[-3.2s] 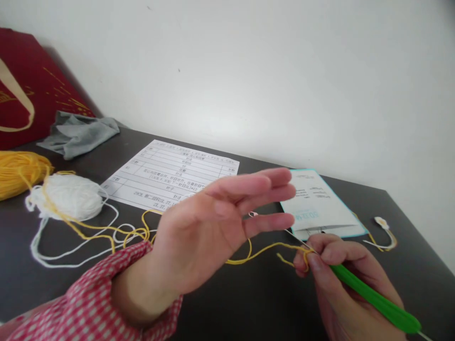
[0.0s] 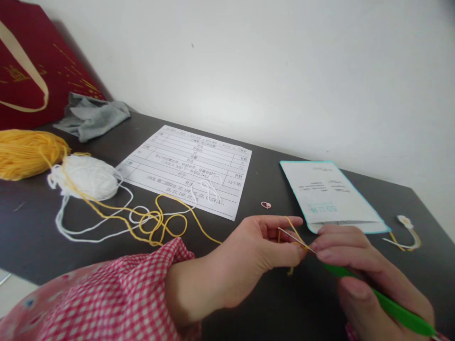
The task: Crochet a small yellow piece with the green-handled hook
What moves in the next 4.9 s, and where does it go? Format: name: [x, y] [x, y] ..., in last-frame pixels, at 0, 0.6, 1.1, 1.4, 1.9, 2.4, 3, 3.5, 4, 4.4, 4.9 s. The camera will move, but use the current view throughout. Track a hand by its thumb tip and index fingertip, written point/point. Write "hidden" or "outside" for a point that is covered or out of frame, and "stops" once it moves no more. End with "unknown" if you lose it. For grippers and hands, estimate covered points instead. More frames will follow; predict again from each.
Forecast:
green-handled crochet hook: [363, 288] [357, 287] [344, 288] [339, 288] [345, 284] [330, 279] [354, 279] [332, 289] [364, 274] [332, 277] [338, 282]
yellow yarn crochet piece: [304, 246] [305, 248] [299, 249] [299, 244] [303, 238] [286, 224] [287, 223] [286, 226] [290, 231] [287, 234] [292, 229]
left hand: [339, 258]/[314, 223] [332, 248]/[315, 228] [323, 258]/[311, 229] [316, 251]/[301, 216] [324, 243]/[286, 197] [291, 218]/[262, 190] [301, 226]/[272, 194] [295, 231]/[282, 206] [301, 239]/[280, 205] [304, 253]/[275, 196] [314, 234]/[270, 193]
right hand: [335, 274]/[319, 262] [314, 260]/[304, 254] [309, 257]/[300, 255] [309, 252]/[301, 251] [308, 251]/[299, 243] [306, 262]/[295, 244] [319, 255]/[308, 249] [305, 255]/[290, 249] [323, 258]/[311, 260] [308, 257]/[293, 245] [307, 257]/[295, 240]

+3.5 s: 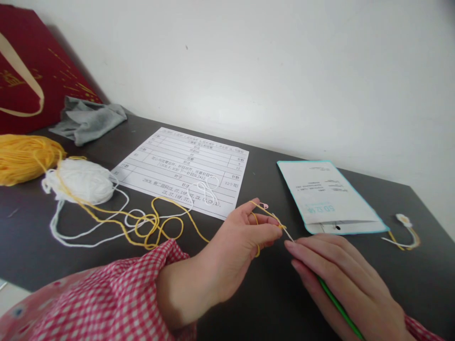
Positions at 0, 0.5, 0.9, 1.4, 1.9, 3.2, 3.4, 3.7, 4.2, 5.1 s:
green-handled crochet hook: [328, 293] [360, 276] [328, 280] [334, 285] [335, 283] [324, 303] [323, 298] [318, 299] [311, 306] [322, 288]
yellow yarn crochet piece: [282, 227] [286, 233] [283, 236] [289, 230] [290, 231] [280, 223] [280, 219] [278, 219] [270, 221] [283, 218]
left hand: [291, 232]/[279, 208] [297, 241]/[277, 206] [300, 256]/[272, 197] [309, 236]/[267, 194] [298, 233]/[261, 187] [281, 219]/[252, 171] [282, 218]/[253, 173] [289, 215]/[254, 181] [304, 223]/[257, 184] [290, 219]/[267, 184]
right hand: [301, 258]/[285, 251] [319, 260]/[307, 263] [304, 260]/[289, 247] [304, 259]/[291, 242] [299, 259]/[288, 242] [310, 275]/[279, 252] [309, 276]/[278, 253] [312, 277]/[275, 254] [305, 275]/[269, 256] [312, 280]/[291, 262]

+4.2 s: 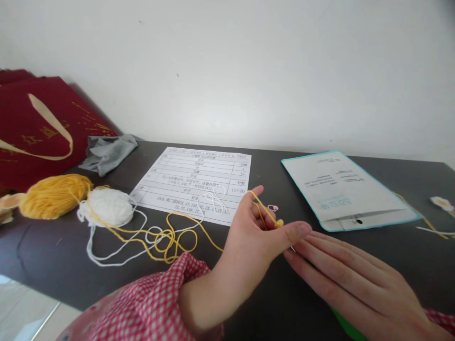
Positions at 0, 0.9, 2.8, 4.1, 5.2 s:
green-handled crochet hook: [334, 311] [343, 291] [343, 290] [338, 283] [352, 265]
yellow yarn crochet piece: [279, 224] [290, 220] [290, 231] stops
left hand: [311, 223]/[262, 187] [295, 220]/[269, 187] [289, 233]/[263, 193] [291, 231]/[261, 194] [287, 229]/[255, 186]
right hand: [324, 277]/[283, 260] [332, 283]/[306, 265] [314, 283]/[291, 253] [309, 282]/[290, 250] [334, 276]/[313, 254]

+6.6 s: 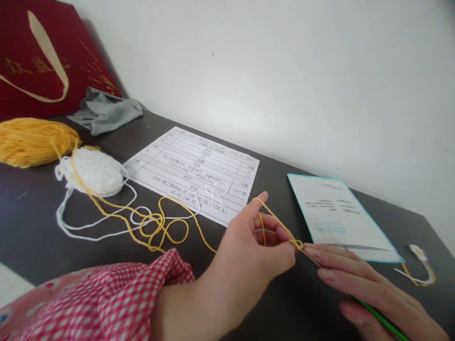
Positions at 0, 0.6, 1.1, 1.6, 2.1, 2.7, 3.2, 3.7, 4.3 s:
green-handled crochet hook: [366, 306] [368, 320] [369, 314] [366, 321] [371, 319] [350, 318] [339, 318] [329, 311] [333, 306]
left hand: [302, 253]/[265, 194] [294, 248]/[270, 189] [300, 251]/[269, 194] [300, 253]/[269, 195] [303, 255]/[268, 197] [317, 260]/[269, 199] [298, 245]/[264, 198] [289, 241]/[261, 193] [295, 233]/[261, 198]
right hand: [337, 306]/[315, 282] [338, 310]/[314, 291] [336, 304]/[316, 286] [335, 306]/[311, 290] [337, 308]/[314, 289] [323, 294]/[306, 270] [313, 296]/[299, 266] [310, 296]/[287, 283] [313, 294]/[291, 280]

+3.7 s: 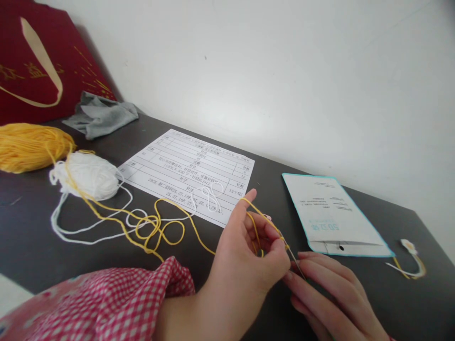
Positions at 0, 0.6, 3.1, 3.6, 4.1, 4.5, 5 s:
green-handled crochet hook: [320, 305] [323, 300] hidden hidden [358, 306] [351, 309] [356, 302]
left hand: [282, 239]/[256, 193] [287, 231]/[256, 198] [296, 240]/[262, 205] [297, 243]/[265, 207] [288, 237]/[264, 208] [287, 230]/[262, 209] [296, 239]/[264, 208]

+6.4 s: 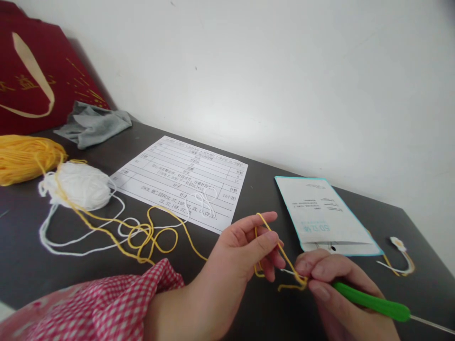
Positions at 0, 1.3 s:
left hand: [286, 229]/[281, 218] [233, 187]/[273, 158]

